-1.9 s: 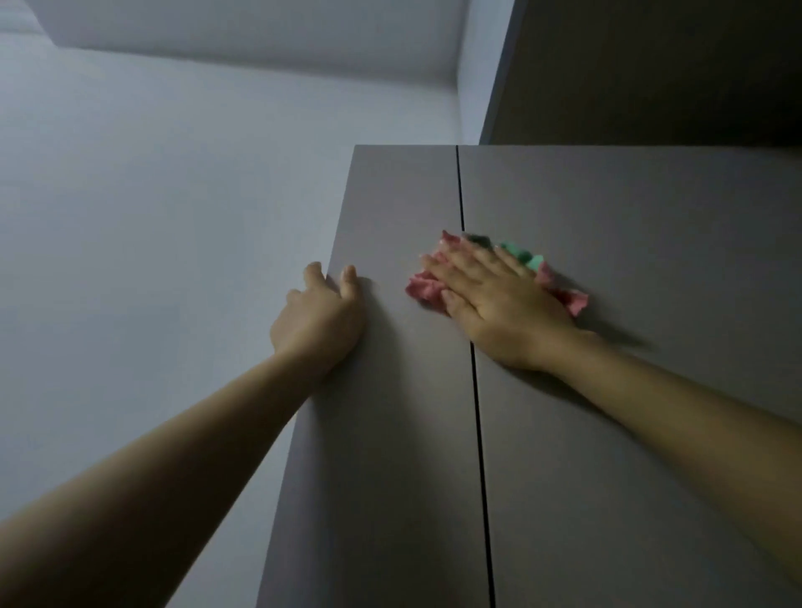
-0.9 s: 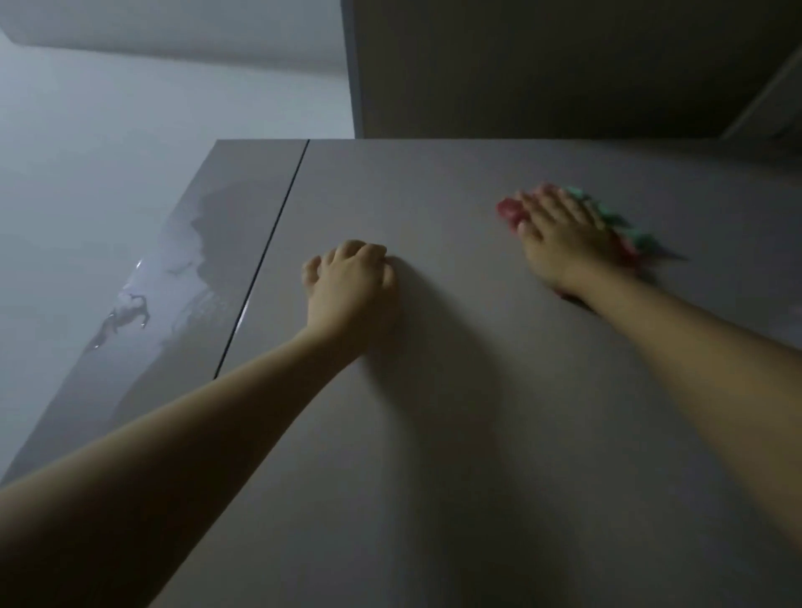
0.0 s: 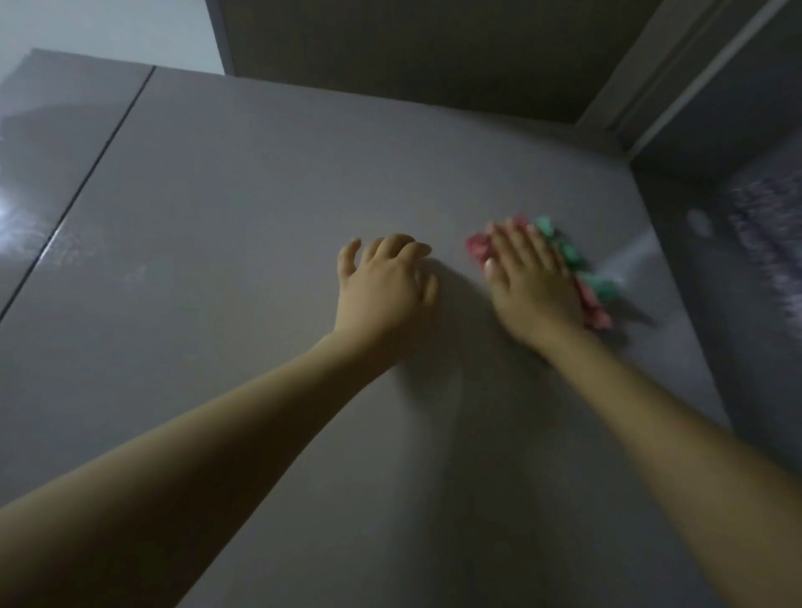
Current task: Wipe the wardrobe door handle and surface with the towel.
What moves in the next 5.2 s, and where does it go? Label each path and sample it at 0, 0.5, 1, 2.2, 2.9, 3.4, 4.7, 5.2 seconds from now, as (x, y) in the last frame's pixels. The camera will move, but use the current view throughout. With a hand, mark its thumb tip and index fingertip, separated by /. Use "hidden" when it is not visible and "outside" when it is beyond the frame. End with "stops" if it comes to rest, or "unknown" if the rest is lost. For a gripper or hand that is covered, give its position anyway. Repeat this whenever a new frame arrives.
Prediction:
pink and green towel: (541, 271) (571, 331) (597, 338) (556, 370) (435, 346) (385, 341) (87, 316) (7, 236)
left hand: (429, 258)/(430, 239) (462, 277)/(452, 251) (459, 290)/(447, 261) (428, 293)/(424, 274) (319, 301)/(322, 277) (209, 321)/(213, 277) outside outside
right hand: (488, 258)/(494, 223) (518, 328)/(514, 291) (545, 340)/(541, 296) (498, 363)/(480, 319) (366, 357)/(354, 317) (321, 355)/(309, 306) (4, 313)/(34, 262) outside

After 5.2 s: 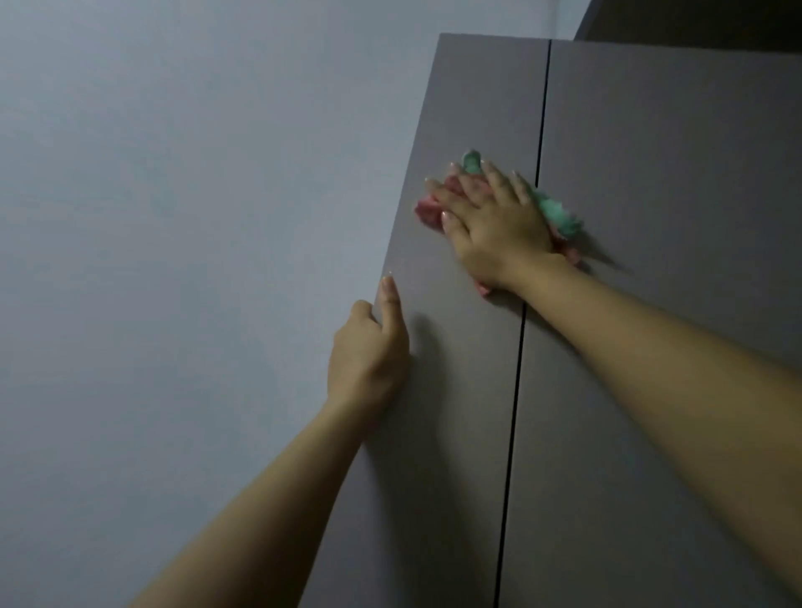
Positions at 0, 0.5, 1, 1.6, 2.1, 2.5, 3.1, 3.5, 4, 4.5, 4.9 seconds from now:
pink and green towel: (495, 219) (479, 298) (509, 435) (568, 361) (506, 453) (446, 516) (522, 551) (546, 600) outside (777, 513) outside
left hand: (386, 277)/(386, 321) (376, 317)/(379, 350) (389, 349)/(368, 375) (380, 348)/(365, 380) (300, 390)/(337, 387) (278, 465)/(328, 440) (306, 518)/(327, 481) (326, 546)/(323, 484) (331, 572)/(312, 500) (363, 572)/(302, 512) (546, 454)/(485, 386)
right hand: (443, 208)/(430, 170) (427, 300)/(408, 255) (444, 453)/(424, 395) (506, 352)/(499, 296) (439, 462)/(425, 400) (382, 531)/(369, 468) (446, 563)/(423, 492) outside/(436, 545) outside/(475, 533) (687, 502)/(669, 428) (719, 503)/(697, 428)

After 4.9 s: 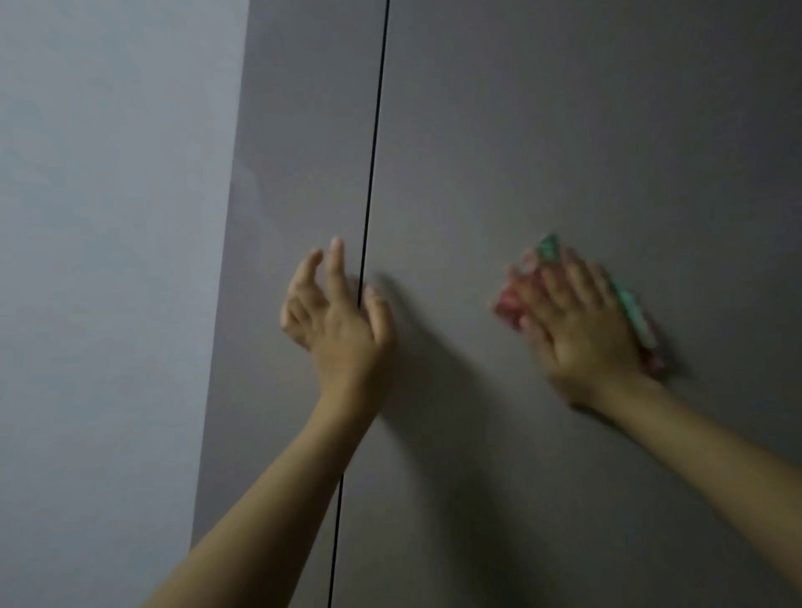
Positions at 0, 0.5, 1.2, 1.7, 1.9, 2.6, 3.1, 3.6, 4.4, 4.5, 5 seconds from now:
pink and green towel: (576, 307) (650, 233) (700, 316) outside (795, 372) outside outside (745, 446) (641, 420) (658, 432) (627, 403)
left hand: (370, 287)/(332, 243) (431, 223)/(407, 185) (595, 238)/(550, 203) (667, 274)/(634, 220) (661, 274)/(630, 224) (667, 271)/(631, 221) (668, 271)/(635, 220) (667, 266)/(634, 218) (620, 277)/(596, 230) (570, 285)/(547, 239) (488, 301)/(479, 256)
right hand: (520, 313)/(511, 260) (611, 205)/(637, 165) (646, 324)/(626, 278) outside (733, 368)/(734, 317) outside outside (693, 447)/(672, 400) (597, 417)/(581, 373) (607, 445)/(583, 400) (569, 407)/(555, 358)

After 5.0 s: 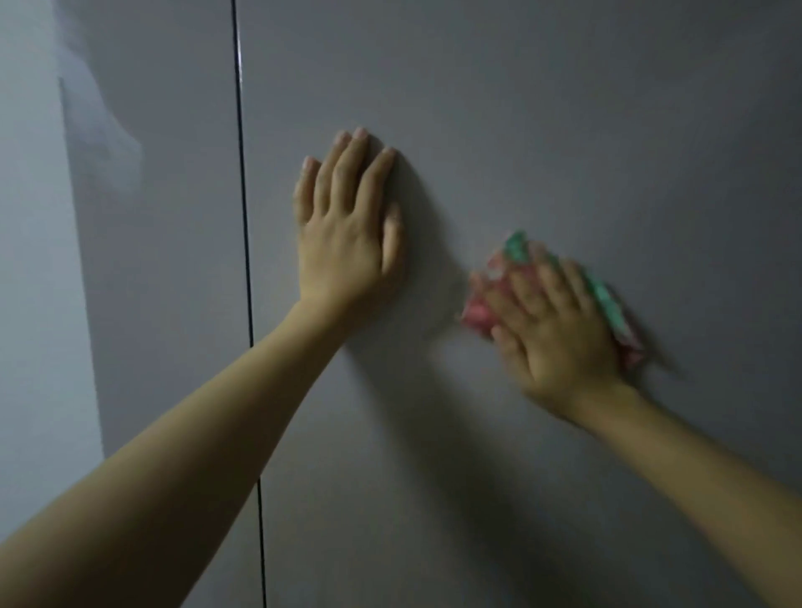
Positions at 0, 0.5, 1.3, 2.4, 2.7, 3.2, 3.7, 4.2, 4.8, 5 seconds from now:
pink and green towel: (549, 303) (527, 353) (404, 402) (271, 475) (274, 494) (273, 523) (269, 549) (279, 599) (370, 530) outside
left hand: (390, 201)/(380, 148) (334, 232)/(332, 179) (250, 306)/(226, 245) (161, 368)/(157, 314) (134, 445)/(127, 387) (163, 553)/(127, 503) outside outside outside outside
right hand: (490, 314)/(477, 264) (479, 339)/(498, 287) (353, 402)/(348, 352) (228, 492)/(209, 446) (236, 505)/(212, 454) (231, 536)/(212, 487) (224, 577)/(197, 534) outside/(211, 594) (313, 538)/(310, 483) outside

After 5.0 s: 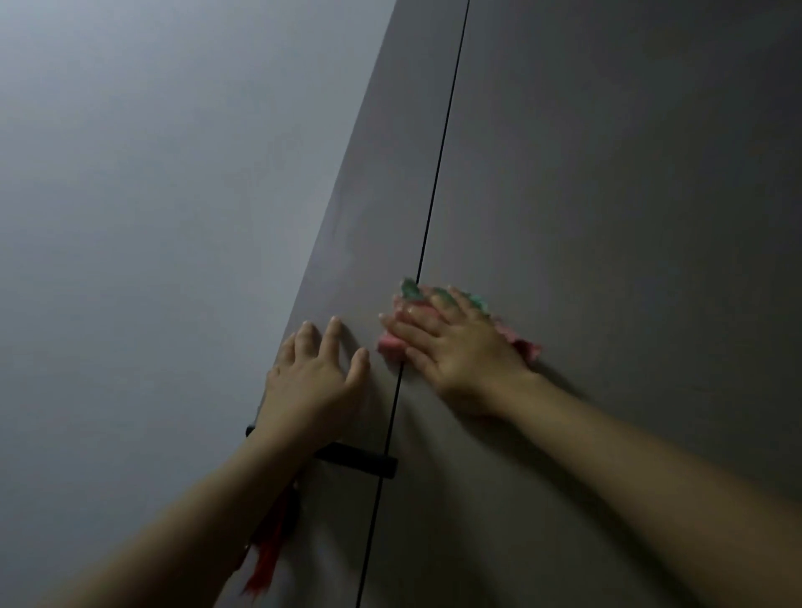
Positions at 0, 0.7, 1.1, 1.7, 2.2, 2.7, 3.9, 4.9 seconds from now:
pink and green towel: (451, 326) (582, 336) (668, 325) (777, 388) outside outside outside (794, 513)
left hand: (364, 345)/(334, 307) (369, 347)/(339, 306) (538, 344)/(506, 304) (645, 332)/(612, 322) (683, 339)/(626, 310) outside/(776, 376) outside/(792, 349) (578, 441)/(549, 372)
right hand: (405, 347)/(382, 311) (524, 322)/(525, 287) (610, 303)/(612, 268) (710, 386)/(671, 347) outside/(797, 373) outside outside (708, 498)/(674, 436)

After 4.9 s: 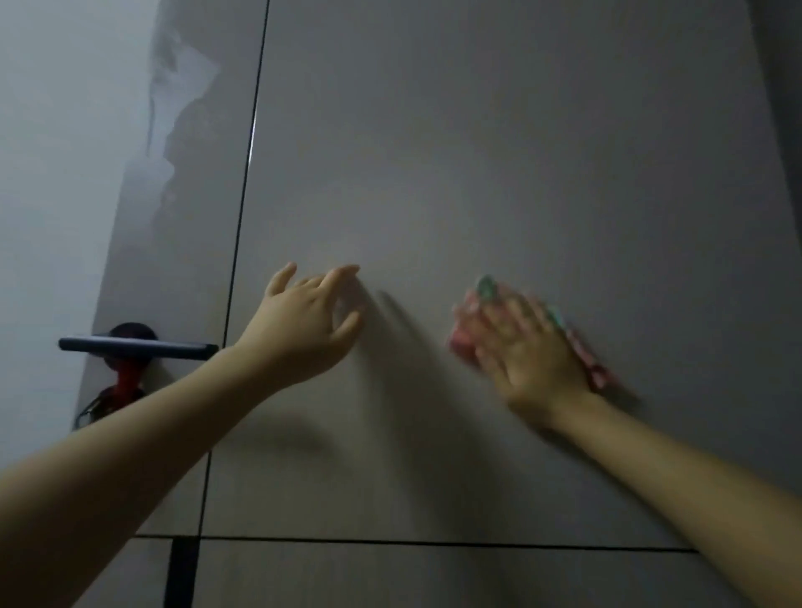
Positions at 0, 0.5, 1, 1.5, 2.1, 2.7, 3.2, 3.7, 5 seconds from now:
pink and green towel: (524, 338) (453, 305) (412, 279) (341, 278) (233, 288) (317, 392) (285, 432) (266, 474) (317, 458)
left hand: (361, 308)/(357, 259) (249, 299)/(230, 264) (199, 300)/(181, 261) (169, 301)/(154, 267) (149, 313)/(135, 270) (139, 309)/(117, 260) (142, 311)/(120, 264) (148, 313)/(124, 270) (159, 318)/(134, 277)
right hand: (474, 339)/(459, 299) (406, 303)/(399, 262) (361, 270)/(367, 228) (292, 279)/(292, 236) (181, 317)/(162, 280) (270, 423)/(252, 396) (234, 465)/(223, 433) (210, 510)/(196, 478) (263, 474)/(262, 432)

